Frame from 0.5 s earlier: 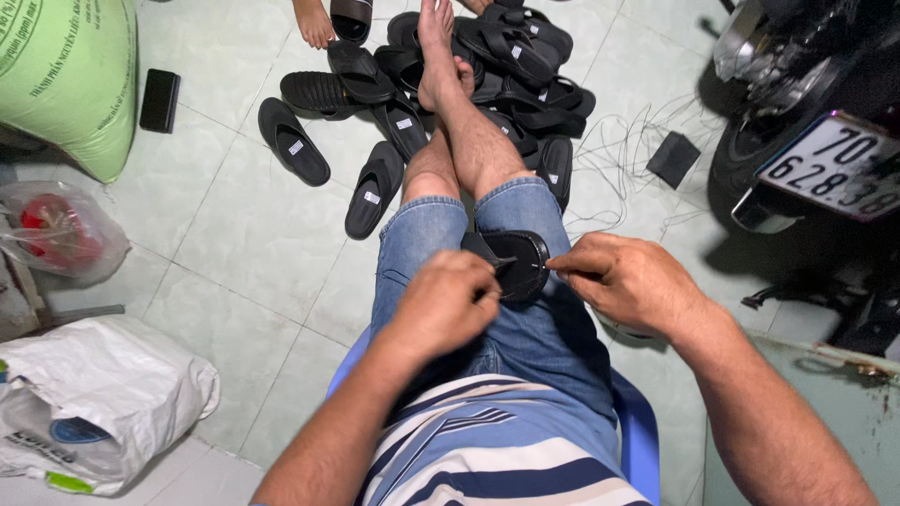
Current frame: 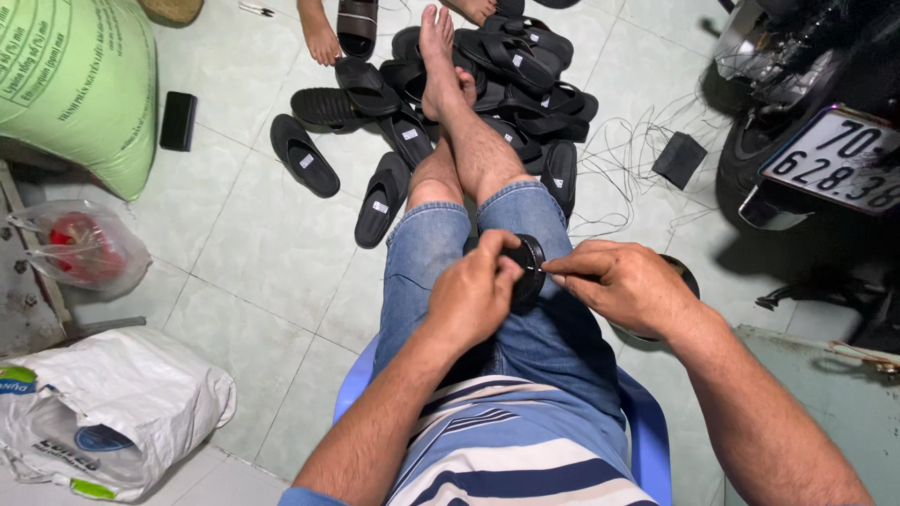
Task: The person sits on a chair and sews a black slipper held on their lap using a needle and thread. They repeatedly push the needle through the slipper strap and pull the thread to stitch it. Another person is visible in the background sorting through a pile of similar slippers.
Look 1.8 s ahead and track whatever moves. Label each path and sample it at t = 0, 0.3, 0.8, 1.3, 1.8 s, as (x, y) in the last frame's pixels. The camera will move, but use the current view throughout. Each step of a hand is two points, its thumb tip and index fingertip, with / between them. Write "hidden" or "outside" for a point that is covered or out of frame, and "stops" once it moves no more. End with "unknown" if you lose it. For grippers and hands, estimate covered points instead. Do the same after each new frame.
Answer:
black slipper: (520, 270) (513, 271) (505, 268) (498, 271) (495, 271)
sewing awl needle with wooden handle: (551, 268) (559, 273) (573, 280) (525, 293) (728, 209)
left hand: (511, 274)/(518, 244) (524, 276)/(545, 251) (511, 296)/(503, 235) (488, 308)/(482, 245) (485, 287)/(496, 279)
right hand: (558, 281)/(545, 269) (633, 294)/(584, 270) (539, 291)/(545, 290) (524, 295)/(509, 297) (766, 107)/(802, 87)

